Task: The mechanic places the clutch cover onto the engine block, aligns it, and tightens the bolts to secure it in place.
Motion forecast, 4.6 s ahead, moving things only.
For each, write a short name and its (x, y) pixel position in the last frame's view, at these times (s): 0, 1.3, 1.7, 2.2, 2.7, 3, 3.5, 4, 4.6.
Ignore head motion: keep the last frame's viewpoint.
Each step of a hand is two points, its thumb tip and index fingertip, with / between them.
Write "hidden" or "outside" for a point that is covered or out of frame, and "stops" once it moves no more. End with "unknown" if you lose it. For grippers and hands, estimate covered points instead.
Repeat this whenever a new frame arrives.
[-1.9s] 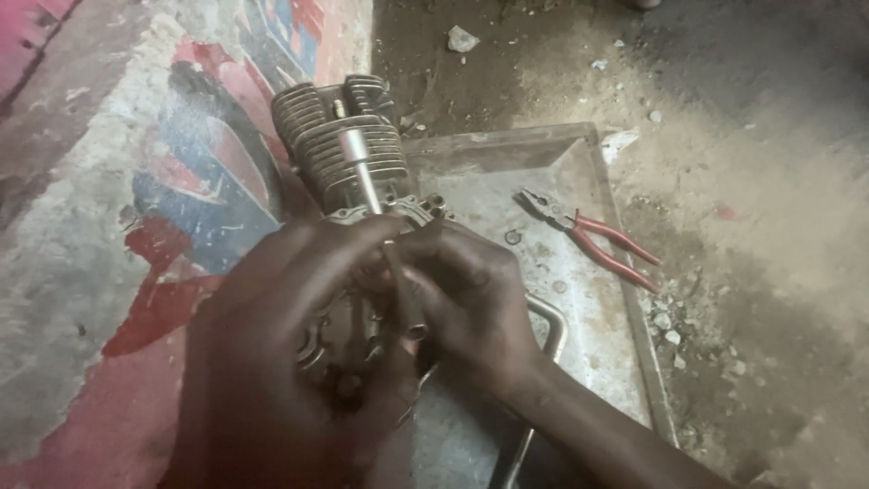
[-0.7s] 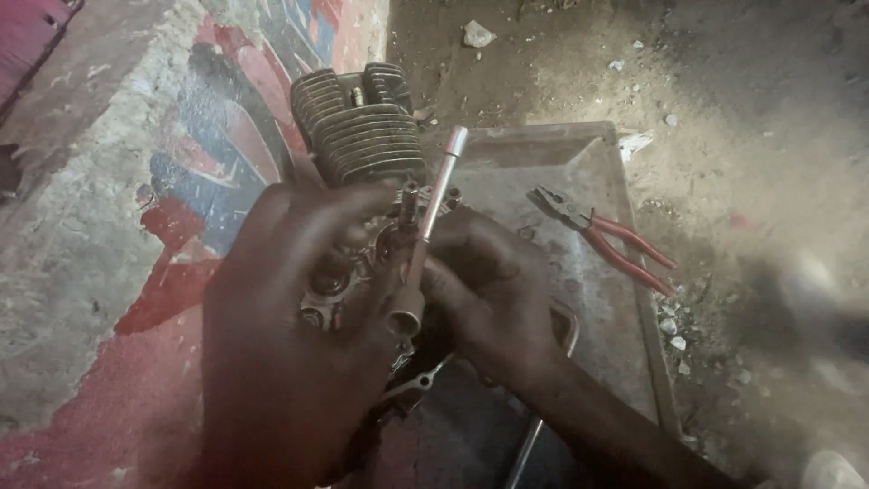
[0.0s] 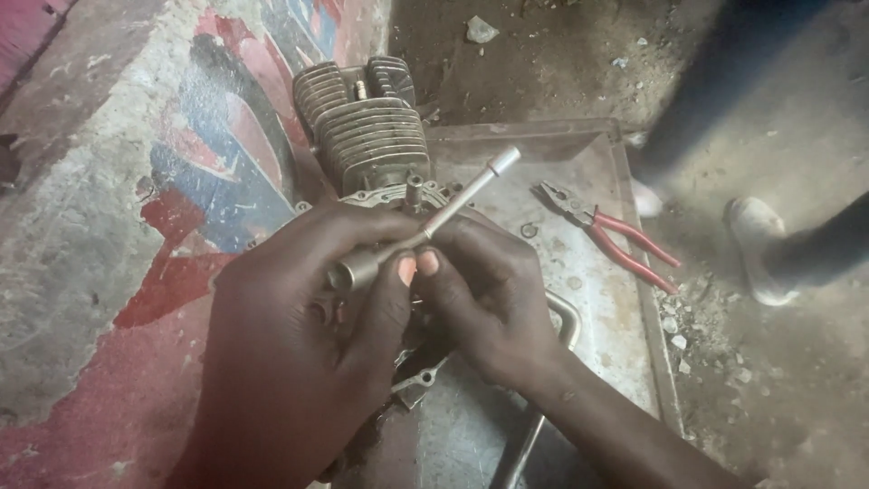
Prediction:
left hand: (402, 259)/(421, 233) (392, 259)/(373, 191) (388, 267)/(391, 213) (358, 230)/(374, 204) (359, 224)/(334, 135) (372, 231)/(357, 154) (382, 248)/(407, 204) (375, 235)/(326, 146) (421, 284)/(408, 177)
right hand: (421, 256)/(393, 239) (406, 261)/(414, 250) (417, 252)/(425, 242) (418, 247)/(397, 233) (414, 252)/(408, 233) (407, 256)/(412, 244) (408, 253)/(419, 243) (415, 258)/(400, 255) (409, 269)/(419, 251)

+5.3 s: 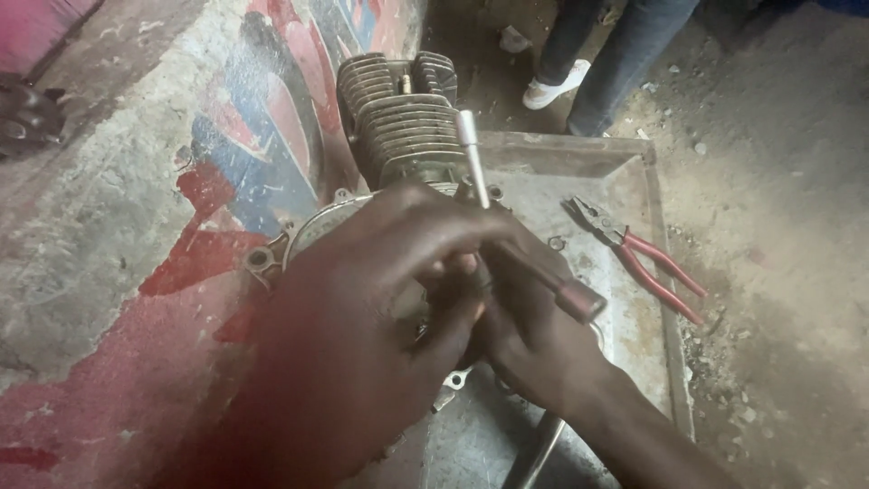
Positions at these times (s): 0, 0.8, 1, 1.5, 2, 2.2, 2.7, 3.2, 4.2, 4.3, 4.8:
Y-shaped metal socket wrench: (492, 231) (495, 232) (491, 240) (479, 235) (481, 237) (483, 224) (501, 214) (488, 211) (458, 236) (468, 225) (471, 235)
left hand: (480, 286)/(510, 227) (521, 311)/(522, 263) (445, 227)/(466, 189) (455, 266)/(476, 223) (415, 216)/(390, 136) (403, 227)/(390, 145) (398, 242)/(419, 164) (418, 230)/(434, 200) (402, 218)/(399, 156) (399, 211)/(405, 152) (450, 261)/(511, 193)
right hand: (463, 277)/(456, 276) (450, 275)/(454, 272) (462, 258)/(437, 242) (448, 261)/(445, 243) (471, 261)/(447, 234) (471, 253)/(449, 241) (525, 206)/(487, 219) (493, 230)/(480, 211) (437, 272)/(444, 249) (445, 259)/(454, 240) (442, 260)/(455, 247)

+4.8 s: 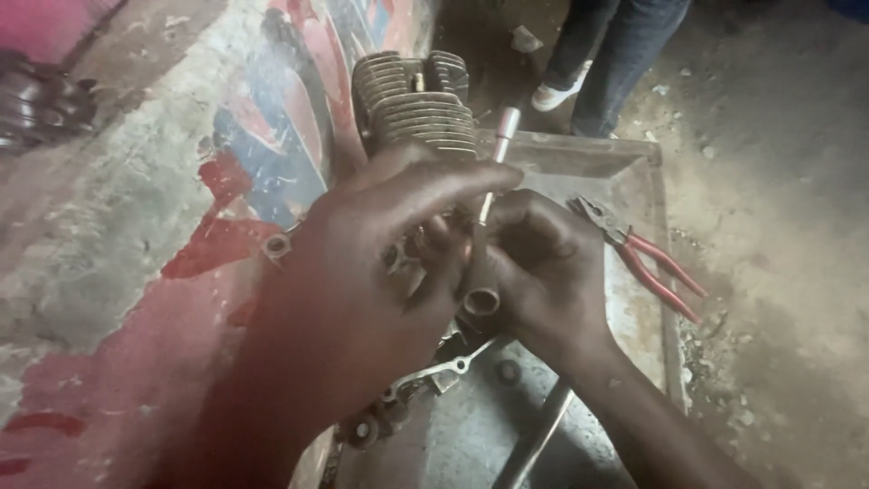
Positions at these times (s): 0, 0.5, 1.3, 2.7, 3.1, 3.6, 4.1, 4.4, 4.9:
left hand: (461, 248)/(520, 184) (488, 254)/(511, 248) (404, 204)/(411, 165) (424, 216)/(415, 165) (430, 221)/(426, 193) (434, 238)/(461, 221) (428, 239)/(478, 193) (429, 233)/(474, 202) (451, 240)/(475, 203)
right hand: (453, 249)/(465, 237) (466, 252)/(472, 236) (460, 250)/(466, 240) (471, 242)/(446, 231) (461, 242)/(445, 237) (461, 250)/(447, 238) (450, 257)/(457, 246) (449, 250)/(452, 235) (464, 244)/(431, 236)

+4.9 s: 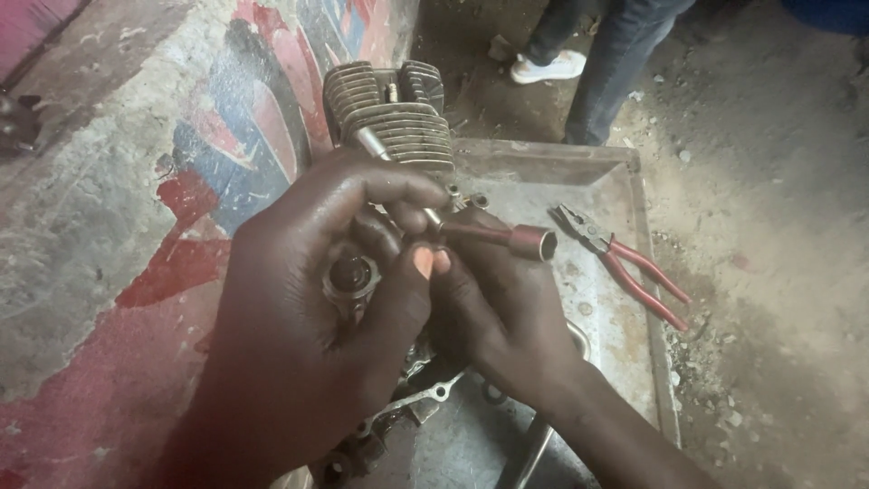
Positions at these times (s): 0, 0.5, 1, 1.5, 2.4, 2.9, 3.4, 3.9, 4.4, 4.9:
Y-shaped metal socket wrench: (440, 227) (450, 227) (454, 234) (433, 227) (434, 227) (449, 228) (457, 230) (451, 215) (470, 213) (454, 220)
left hand: (422, 252)/(445, 215) (402, 223)/(434, 217) (361, 196)/(393, 162) (357, 216)/(338, 133) (359, 199)/(367, 225) (359, 202)/(403, 197) (350, 190)/(355, 187) (369, 200)/(393, 197) (406, 214)/(426, 193) (403, 224)/(444, 195)
right hand: (437, 255)/(405, 247) (425, 267)/(426, 247) (416, 261)/(424, 252) (427, 262)/(406, 241) (430, 251)/(403, 247) (430, 257)/(429, 241) (427, 256)/(433, 247) (444, 240)/(410, 229) (462, 237)/(439, 213) (448, 242)/(450, 233)

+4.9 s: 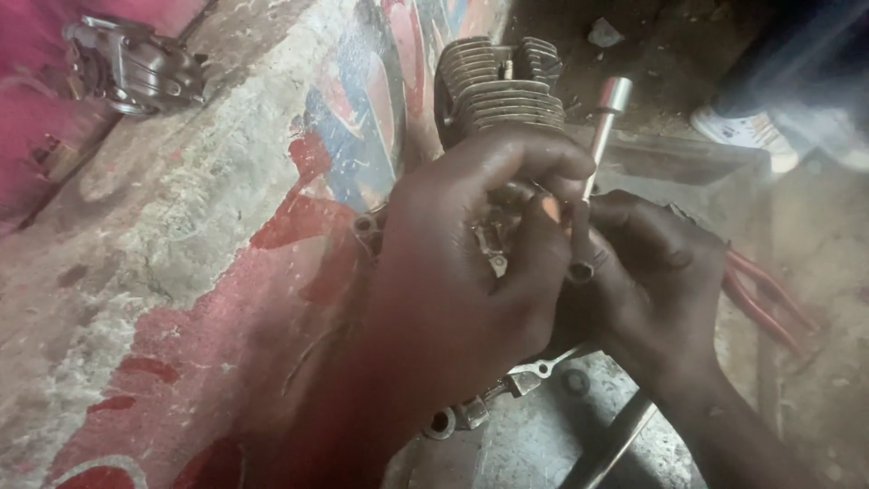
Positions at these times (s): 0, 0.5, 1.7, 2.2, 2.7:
left hand: (554, 197)/(596, 172) (540, 164)/(552, 170) (537, 160)/(538, 178) (526, 147)/(537, 185) (507, 182)/(512, 145)
right hand: (561, 226)/(561, 218) (571, 220)/(563, 208) (556, 243)/(541, 211) (556, 239)/(547, 229) (544, 238)/(566, 226)

